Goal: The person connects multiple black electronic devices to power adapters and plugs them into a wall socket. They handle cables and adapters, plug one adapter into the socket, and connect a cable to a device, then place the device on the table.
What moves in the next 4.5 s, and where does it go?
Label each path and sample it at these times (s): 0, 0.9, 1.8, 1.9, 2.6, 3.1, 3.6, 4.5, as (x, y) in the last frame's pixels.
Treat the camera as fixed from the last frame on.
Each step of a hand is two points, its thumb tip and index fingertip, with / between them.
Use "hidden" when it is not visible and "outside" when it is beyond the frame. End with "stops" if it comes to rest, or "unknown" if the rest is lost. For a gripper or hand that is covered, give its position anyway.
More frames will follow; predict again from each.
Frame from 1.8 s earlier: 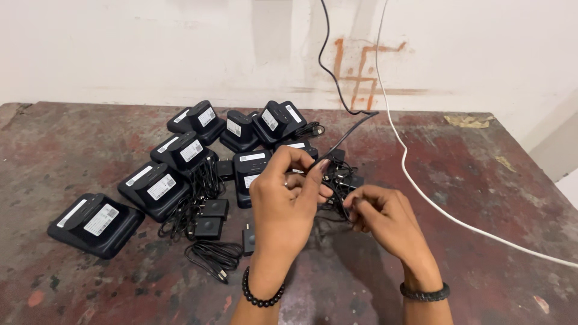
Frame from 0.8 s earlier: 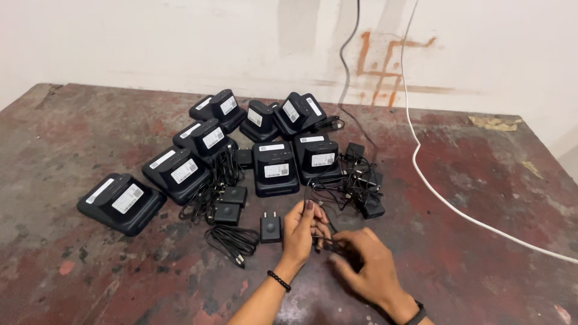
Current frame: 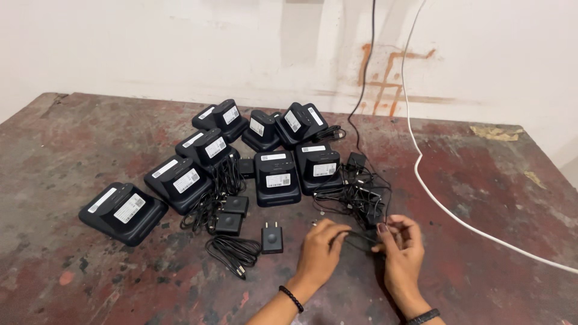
black payment speaker device with white labels: (276, 177) (276, 177) (308, 175) (331, 185) (351, 193) (364, 202) (363, 206) (314, 186)
black USB charging cable: (379, 212) (351, 216) (369, 204) (379, 190) (352, 92) (352, 126) (372, 150) (371, 163)
left hand: (344, 235)/(348, 229) (312, 211)/(310, 202) (325, 212)/(300, 196) (339, 223)/(320, 205) (346, 234)/(346, 219) (363, 245)/(325, 186) (334, 237)/(332, 187) (297, 198)/(307, 188)
right hand: (387, 226)/(388, 220) (358, 235)/(362, 221) (386, 218)/(390, 209) (391, 217)/(395, 209) (360, 238)/(365, 201) (359, 243)/(378, 199) (358, 246)/(392, 199) (356, 229)/(372, 217)

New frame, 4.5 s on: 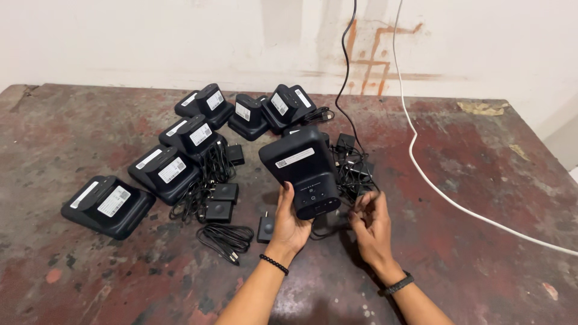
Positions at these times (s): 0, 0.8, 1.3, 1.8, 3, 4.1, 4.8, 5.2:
black payment speaker device with white labels: (302, 172) (297, 170) (305, 172) (316, 181) (323, 187) (312, 186) (323, 179) (333, 175)
black USB charging cable: (359, 146) (354, 137) (354, 138) (358, 139) (357, 139) (359, 137) (354, 135) (351, 124)
left hand: (286, 185)/(296, 174) (283, 185)/(290, 174) (291, 186)/(291, 178) (303, 193)/(291, 180) (313, 196)/(291, 181) (295, 188)/(297, 176) (297, 191)/(306, 184) (335, 218)/(310, 171)
right hand: (347, 213)/(362, 200) (352, 210)/(356, 205) (333, 222)/(334, 217) (335, 222)/(338, 213) (332, 219)/(325, 230) (337, 226)/(343, 195) (333, 221)/(353, 178) (346, 218)/(363, 177)

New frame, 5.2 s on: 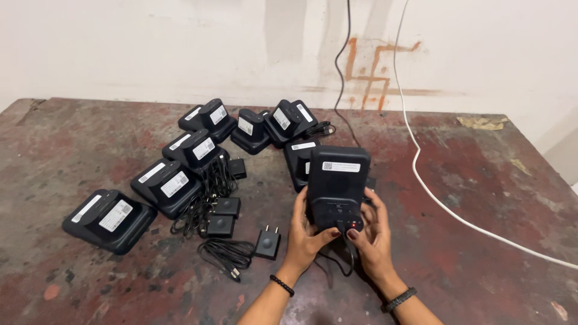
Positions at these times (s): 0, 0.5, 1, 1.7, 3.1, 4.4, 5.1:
black USB charging cable: (354, 137) (357, 139) (348, 137) (348, 137) (344, 138) stops
left hand: (339, 231)/(314, 184) (338, 231)/(317, 187) (344, 229)/(318, 188) (343, 231)/(318, 188) (337, 226)/(311, 183) (329, 217)/(313, 187) (343, 230)/(311, 184)

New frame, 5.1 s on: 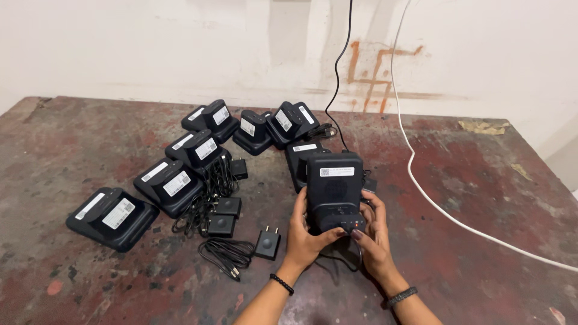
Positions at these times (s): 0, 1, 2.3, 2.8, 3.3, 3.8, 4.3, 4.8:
black payment speaker device with white labels: (335, 192) (340, 193) (333, 190) (323, 187) (322, 186) (327, 196) stops
left hand: (343, 231)/(312, 184) (344, 233)/(316, 184) (334, 223)/(313, 189) (331, 224)/(302, 187) (336, 225)/(300, 185) (338, 230)/(304, 185) stops
right hand: (354, 234)/(364, 192) (348, 234)/(367, 192) (344, 230)/(361, 192) (342, 227)/(357, 199) (364, 224)/(347, 233) (349, 229)/(341, 247) (344, 226)/(342, 246) (343, 228)/(343, 247)

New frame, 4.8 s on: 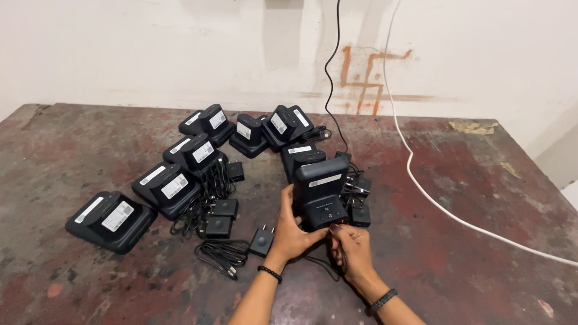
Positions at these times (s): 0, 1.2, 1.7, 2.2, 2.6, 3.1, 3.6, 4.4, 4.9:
black payment speaker device with white labels: (322, 191) (298, 207) (310, 201) (300, 201) (280, 206) (272, 199) (264, 43) outside outside
black USB charging cable: (345, 144) (360, 150) (376, 155) (369, 152) (352, 155) (334, 145) (330, 74) (345, 38) (345, 34)
left hand: (329, 230)/(298, 184) (315, 202)/(311, 196) (326, 199)/(314, 193) (319, 202)/(313, 198) (294, 198)/(303, 191) (285, 191)/(302, 175) (284, 29)/(297, 19) outside outside
right hand: (336, 227)/(336, 246) (326, 236)/(326, 246) (336, 232)/(335, 247) (328, 233)/(332, 249) (323, 246)/(328, 256) (337, 161)/(335, 149) outside outside outside

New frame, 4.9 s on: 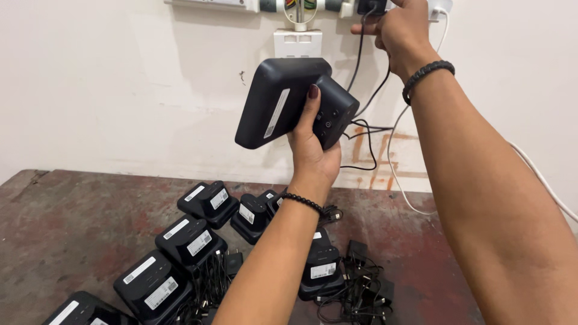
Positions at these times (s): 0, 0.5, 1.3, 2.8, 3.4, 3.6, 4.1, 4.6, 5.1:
black payment speaker device with white labels: (294, 102) (282, 110) (260, 217) outside outside (489, 314) (471, 296) (484, 267) (475, 236)
black USB charging cable: (363, 128) (361, 129) (308, 155) outside outside outside outside outside hidden
black power adapter: (371, 6) (357, 39) (318, 128) hidden outside outside outside outside hidden
left hand: (314, 95)/(305, 87) (305, 101)/(300, 92) (296, 214)/(305, 199) outside outside outside outside/(458, 317) (458, 318)/(457, 282) (471, 279)/(465, 252)
right hand: (385, 23)/outside outside/(383, 7) (346, 131)/(314, 105) outside outside outside/(510, 308) (493, 304)/(494, 282) (473, 300)/(508, 273) (472, 269)/(497, 241)

